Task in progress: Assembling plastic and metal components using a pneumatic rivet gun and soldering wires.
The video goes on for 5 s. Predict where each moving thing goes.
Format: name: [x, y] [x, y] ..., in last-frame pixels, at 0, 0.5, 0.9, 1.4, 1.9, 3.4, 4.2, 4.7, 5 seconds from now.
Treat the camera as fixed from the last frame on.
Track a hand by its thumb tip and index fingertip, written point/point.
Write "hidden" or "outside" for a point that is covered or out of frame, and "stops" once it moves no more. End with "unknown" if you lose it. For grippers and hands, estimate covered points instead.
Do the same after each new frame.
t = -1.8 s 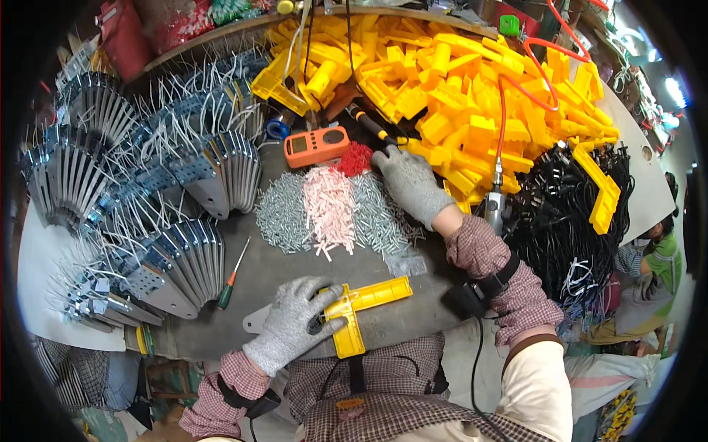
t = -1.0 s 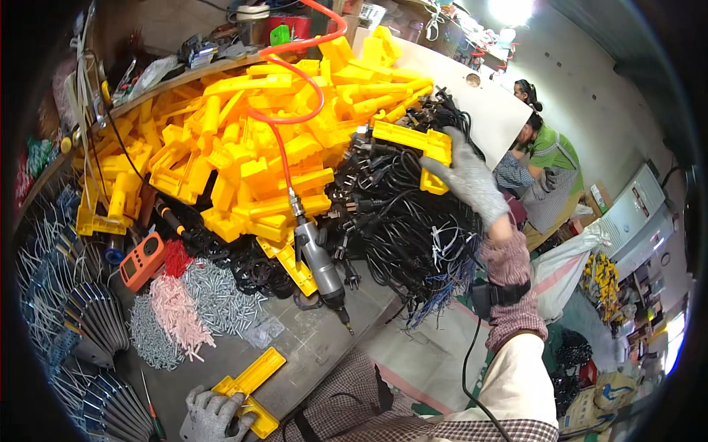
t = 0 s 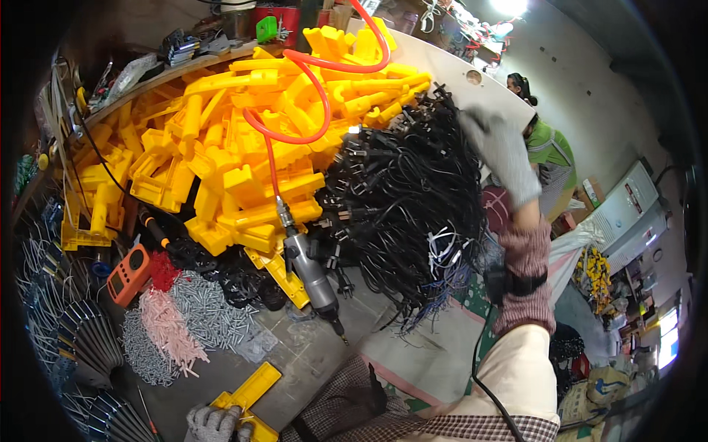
black power cord: hidden hidden hidden hidden hidden hidden [425, 169] [472, 81] [275, 275]
left hand: [243, 427]/[234, 414] [239, 422]/[232, 407] [238, 421]/[232, 406] [236, 420]/[230, 405] [236, 420]/[231, 406] [251, 428]/[248, 410] [260, 434]/[224, 403] [257, 431]/[220, 399] [221, 372]/[199, 337]
right hand: [465, 112]/[466, 111] [484, 201]/[483, 193] [452, 243]/[448, 234] [450, 268]/[450, 253] [438, 251]/[445, 246] [421, 161]/[429, 155] [420, 170]/[428, 160] [477, 102]/[471, 90] [323, 260]/[303, 285]

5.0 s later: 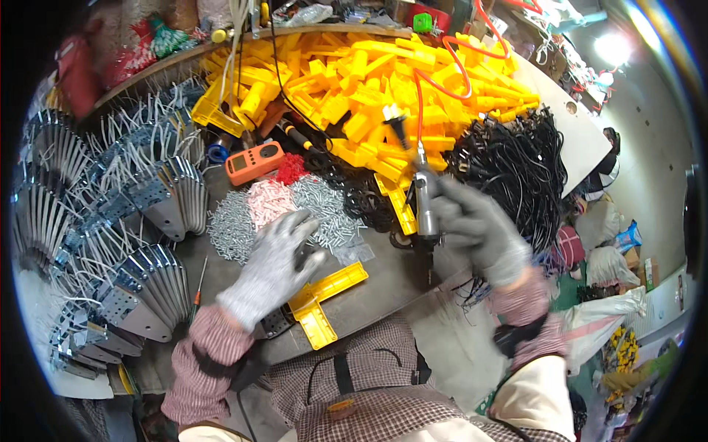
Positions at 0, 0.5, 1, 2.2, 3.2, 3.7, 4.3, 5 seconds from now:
black power cord: [423, 177] [384, 245] [390, 233] [371, 224] [382, 230] stops
pale pink insulating sleeve: hidden hidden hidden hidden hidden [278, 252] [281, 259] [294, 266]
left hand: [319, 258]/[315, 221] [353, 225]/[336, 173] [355, 212]/[351, 165] [283, 269]/[282, 258] [282, 243]/[286, 242] [275, 262]/[278, 253] [279, 260]/[279, 254] [290, 272]/[290, 262]
right hand: [460, 177]/[442, 189] [381, 201]/[380, 166] [410, 249]/[411, 246] [400, 269]/[381, 264] [314, 246]/[307, 240] [320, 245]/[320, 249] [317, 261]/[315, 260] [316, 267]/[316, 266]

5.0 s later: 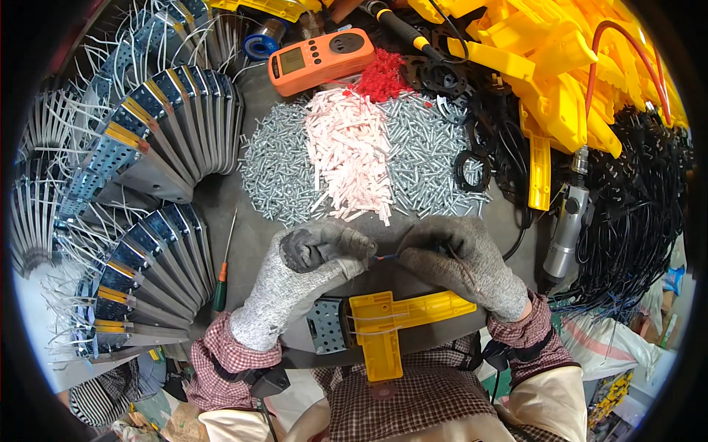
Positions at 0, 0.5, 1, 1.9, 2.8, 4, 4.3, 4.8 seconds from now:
black power cord: [520, 234] [524, 234] [525, 234] [533, 236] [519, 232] [522, 244] [523, 251] [527, 236]
pale pink insulating sleeve: [368, 255] [387, 243] [404, 199] [410, 236] [402, 267] [404, 234] [405, 224] [413, 221]
pale pink insulating sleeve: hidden hidden hidden [373, 193] [361, 222] [377, 207] [397, 203] [427, 197]
left hand: [362, 265]/[363, 246] [378, 255]/[381, 236] [388, 229]/[398, 211] [368, 207]/[376, 189] [355, 231]/[365, 217] [384, 227]/[376, 182] outside outside
right hand: [404, 261]/[402, 251] [405, 248]/[392, 221] [441, 204]/[420, 192] [427, 226]/[411, 219] [411, 242]/[406, 229] [408, 222]/[389, 198] [434, 207]/[424, 195] [434, 206]/[424, 198]

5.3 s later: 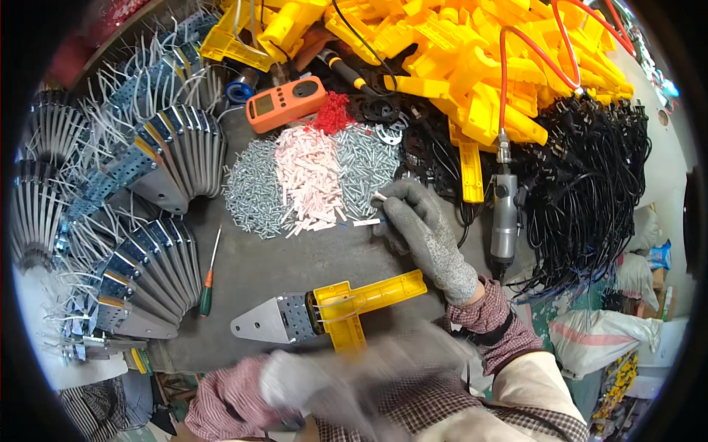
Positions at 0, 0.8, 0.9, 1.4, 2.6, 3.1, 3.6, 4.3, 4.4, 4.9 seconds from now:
black power cord: [465, 230] [465, 229] [476, 228] [475, 227] [460, 227] [457, 224] [445, 241] [454, 239] [450, 240] [438, 242]
pale pink insulating sleeve: [379, 197] [351, 213] hidden hidden hidden hidden hidden hidden hidden hidden
small red indicator light with leads: hidden hidden hidden [341, 108] [357, 248] [351, 237] [345, 274] [350, 262] [349, 262] [338, 266]
left hand: [420, 397]/[452, 338] [331, 190]/[326, 193] [270, 182]/[271, 185] [348, 143]/[366, 128] [328, 305]/[349, 283] [338, 271]/[328, 223] [322, 277]/[320, 271] [337, 281]/[332, 268] [336, 280]/[333, 265] [332, 276]/[324, 266]
right hand: [384, 203]/[377, 205] [361, 236]/[350, 215] [377, 227]/[368, 207] [368, 228]/[378, 225] [370, 218]/[362, 214] [372, 219]/[366, 211] [360, 278]/[359, 263] [358, 262]/[357, 259] [357, 264]/[356, 259] [349, 262]/[344, 251]

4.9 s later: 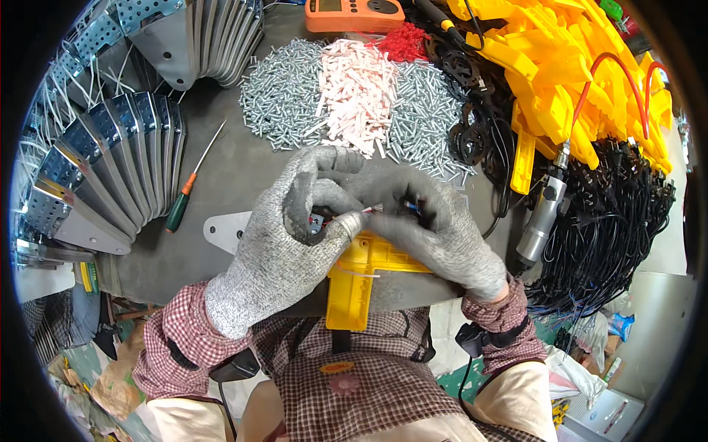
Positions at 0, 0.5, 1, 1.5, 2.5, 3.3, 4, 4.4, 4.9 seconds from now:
yellow handle with metal heating plate: [354, 256] [354, 256] [354, 256] [354, 256] [354, 256] [354, 256] [354, 256] [354, 256] [350, 239]
small red indicator light with leads: [367, 210] [362, 201] [360, 202] [336, 225] hidden hidden hidden [350, 191] [357, 196]
left hand: [355, 221]/[350, 204] [351, 213]/[342, 156] [355, 216]/[351, 185] [358, 237]/[360, 211] [352, 229]/[365, 201] [356, 230]/[373, 214] [355, 224]/[377, 186] [320, 215]/[340, 190] [341, 276]/[357, 267]
right hand: [383, 208]/[378, 194] [378, 189]/[367, 182] [374, 205]/[369, 198] [375, 220]/[374, 202] [375, 227]/[371, 201] [372, 227]/[368, 211] [372, 223]/[367, 204] [375, 199]/[377, 188] [378, 198]/[375, 184]

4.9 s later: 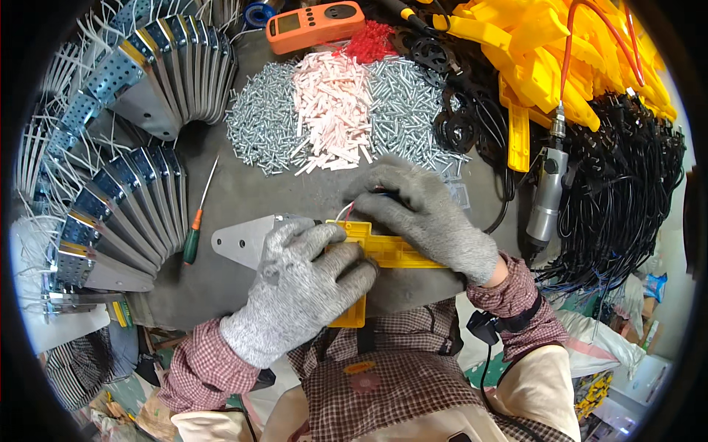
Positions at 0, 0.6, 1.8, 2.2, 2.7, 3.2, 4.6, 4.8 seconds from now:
black power cord: [503, 212] [486, 199] [485, 204] [476, 212] [486, 209] [494, 219] [495, 212] [495, 211]
small red indicator light with leads: [347, 207] [321, 211] stops
left hand: [346, 284]/[360, 274] [338, 251]/[333, 224] [331, 250]/[332, 228] [348, 260]/[344, 227] [348, 246]/[343, 210] [336, 247]/[358, 220] [336, 237]/[332, 199] [336, 228]/[330, 189]
right hand: [368, 205]/[365, 192] [383, 214]/[371, 192] [364, 239]/[361, 222] [358, 240]/[350, 220] [366, 243]/[359, 227] [361, 237]/[361, 216] [359, 239]/[356, 211] [372, 242]/[353, 213]

